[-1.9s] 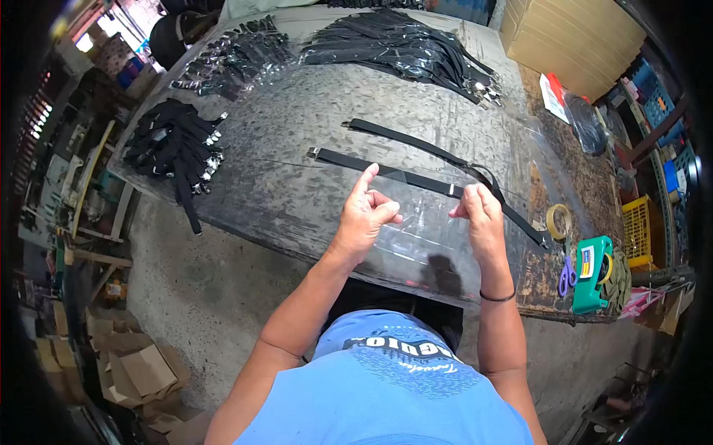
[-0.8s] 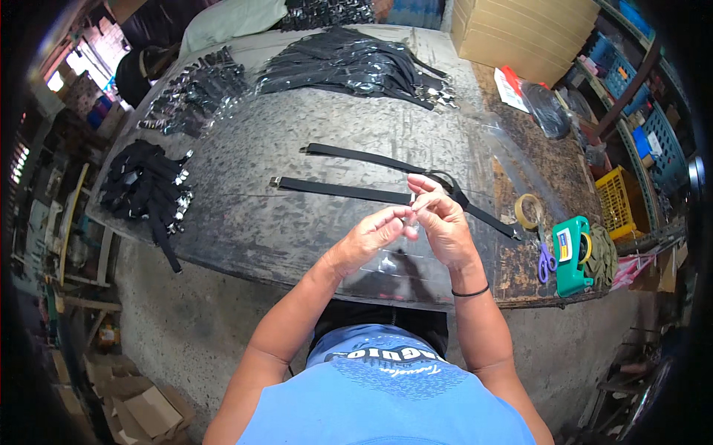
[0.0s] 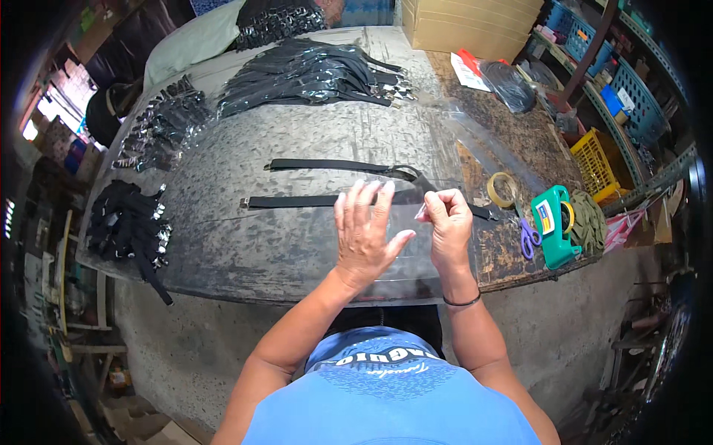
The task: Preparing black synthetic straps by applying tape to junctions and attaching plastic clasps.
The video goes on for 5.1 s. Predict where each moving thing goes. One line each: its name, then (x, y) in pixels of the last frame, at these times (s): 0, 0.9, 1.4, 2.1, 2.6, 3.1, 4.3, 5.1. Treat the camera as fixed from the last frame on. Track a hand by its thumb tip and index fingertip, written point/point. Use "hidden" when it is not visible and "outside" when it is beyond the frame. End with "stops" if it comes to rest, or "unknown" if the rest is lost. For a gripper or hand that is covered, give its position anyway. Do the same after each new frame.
purple-handled scissors: (526, 229) (524, 227) (527, 225) (527, 225) (527, 225) (524, 224) (531, 223) (511, 256)
long clear plastic sleeve: (396, 228) (415, 260) (419, 259) (353, 264) (385, 258) (397, 260) (445, 265) (465, 260)
left hand: (402, 224)/(387, 186) (450, 228)/(450, 233) (449, 222)/(449, 227) (209, 243)/(208, 240) (438, 264)/(434, 245) (451, 267)/(445, 257) (493, 247)/(495, 244) (501, 225)/(498, 232)
right hand: (426, 195)/(429, 201) (527, 250)/(531, 239) (514, 244)/(517, 236) (457, 267)/(460, 257) (521, 250)/(522, 241) (525, 239)/(530, 222) (511, 239)/(521, 221) (493, 276)/(490, 255)

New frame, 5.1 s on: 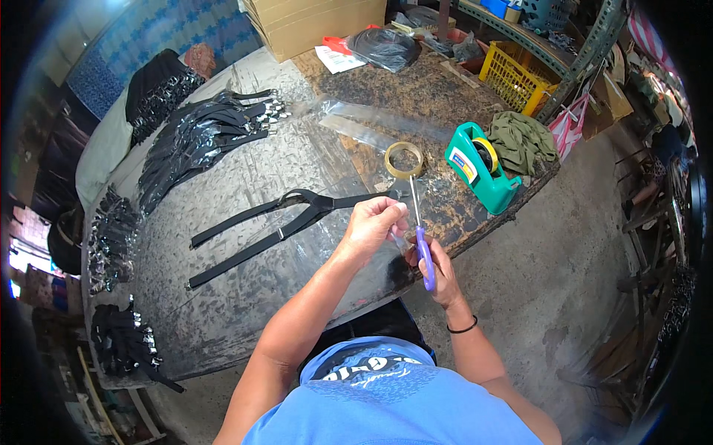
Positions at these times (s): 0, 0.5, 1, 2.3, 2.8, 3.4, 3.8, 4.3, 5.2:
purple-handled scissors: (421, 236) (422, 236) (421, 234) (427, 230) (427, 227) (427, 224) (429, 219) (453, 192) (445, 203)
left hand: (402, 205)/(404, 213) (402, 207)/(404, 213) (403, 207)/(405, 213) (410, 210)/(412, 219) (413, 212)/(413, 220) (414, 212)/(413, 220) (414, 211)/(414, 218) (407, 208)/(407, 215) (318, 298)/(315, 297)
right hand: (418, 260)/(413, 236) (419, 259)/(413, 235) (418, 260)/(413, 239) (423, 254)/(419, 233) (422, 250)/(420, 228) (422, 245)/(420, 226) (423, 239)/(421, 224) (453, 209)/(462, 200) (468, 135)/(468, 139)

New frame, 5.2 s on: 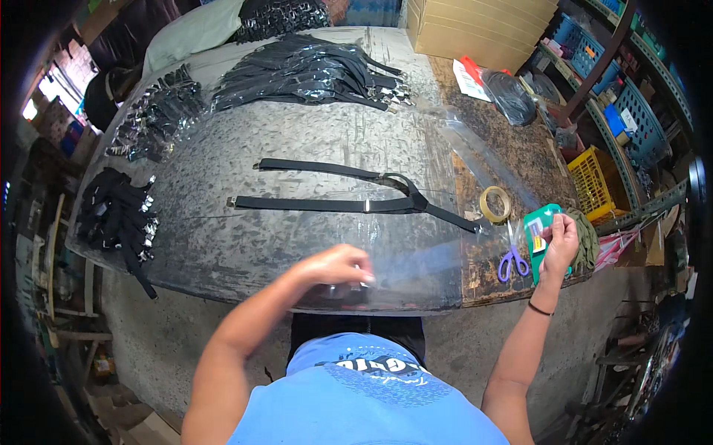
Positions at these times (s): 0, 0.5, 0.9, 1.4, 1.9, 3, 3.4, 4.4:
long clear plastic sleeve: (423, 263) (355, 151) (340, 163) (353, 163) (353, 163) hidden hidden hidden
long clear plastic sleeve: hidden hidden (483, 156) (473, 146) (471, 109) (473, 71) (371, 144) (355, 250)
left hand: (369, 282)/(363, 279) (230, 150)/(223, 151) (231, 154)/(228, 145) (235, 162)/(230, 142) (299, 139)/(299, 119) (465, 59)/(458, 35) (195, 133)/(197, 121) (233, 251)/(229, 228)
right hand: (558, 215)/(555, 217) (470, 149)/(471, 151) (448, 153)/(455, 155) (504, 173)/(510, 173) (523, 122)/(528, 130) (529, 61)/(533, 64) (524, 193)/(533, 193) (459, 261)/(466, 261)

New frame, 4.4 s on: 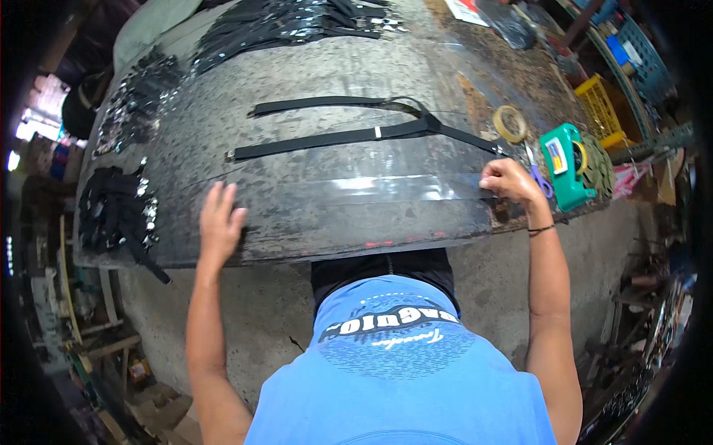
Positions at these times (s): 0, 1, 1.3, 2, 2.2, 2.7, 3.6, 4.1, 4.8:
olive green cloth: (597, 167) (597, 167) (593, 163) (669, 272) (658, 289) (540, 269) (309, 219) (504, 221) (360, 203)
long clear plastic sleeve: (368, 189) (368, 213) stops
left hand: (240, 210)/(231, 186) (271, 222)/(274, 231) (310, 227)/(305, 237) (344, 219)/(344, 217) (469, 276)/(482, 231) (540, 290)/(548, 272) (260, 212)/(235, 191) (258, 212)/(232, 195) (400, 232)/(415, 198)
right hand: (482, 184)/(488, 185) (613, 198)/(611, 203) (582, 170)/(601, 166) unknown

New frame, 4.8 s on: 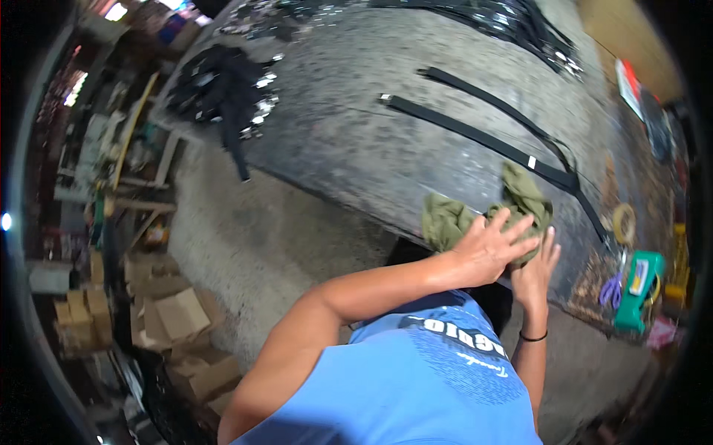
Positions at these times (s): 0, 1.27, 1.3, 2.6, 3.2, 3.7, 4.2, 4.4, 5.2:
olive green cloth: (490, 217) (252, 180) (247, 191) (296, 194) (272, 251) (452, 219) (262, 177) (264, 209) (421, 199)
long clear plastic sleeve: (407, 206) (407, 206) (407, 206) (431, 212) (427, 207) (467, 224) stops
left hand: (501, 261)/(533, 239) (267, 177)/(265, 163) (258, 186)/(255, 177) (315, 154)/(312, 152) (277, 227)/(275, 206) (514, 241)/(521, 215) (257, 166)/(252, 159) (253, 193)/(257, 183) (365, 168)/(345, 137)
right hand: (515, 252)/(531, 229) (511, 253)/(532, 222) (509, 252)/(530, 221) (546, 251)/(552, 253) (538, 254)/(545, 239) (539, 253)/(543, 240) (541, 251)/(544, 238) (542, 254)/(547, 239) (412, 218)/(418, 169)

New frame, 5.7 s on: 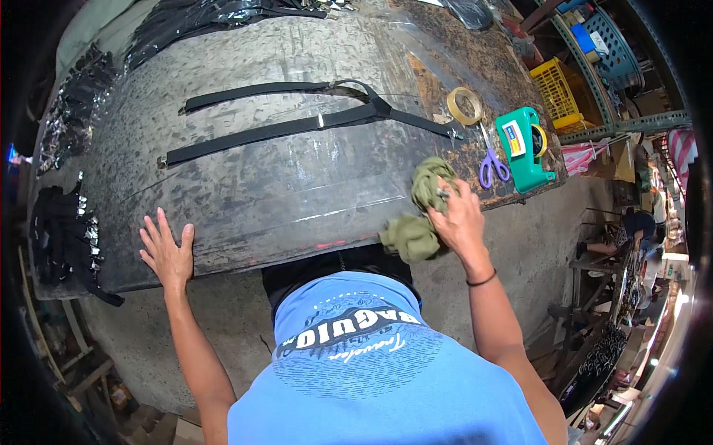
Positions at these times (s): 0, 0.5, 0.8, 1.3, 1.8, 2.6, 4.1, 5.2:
purple-handled scissors: (490, 159) (490, 159) (490, 159) (490, 159) (488, 155) (484, 156) (421, 187) (421, 186)
olive green cloth: (423, 211) (528, 277) (605, 202) (551, 140) (562, 150) stops
long clear plastic sleeve: (306, 211) (306, 211) (306, 211) (306, 211) (287, 207) (304, 201) (351, 198) (351, 198)
right hand: (432, 211)/(440, 179) (545, 258)/(545, 256) (618, 192)/(622, 189) (553, 149)/(563, 143) (484, 165)/(493, 151) (477, 168)/(486, 158) (416, 208)/(404, 184) (412, 208)/(406, 185)

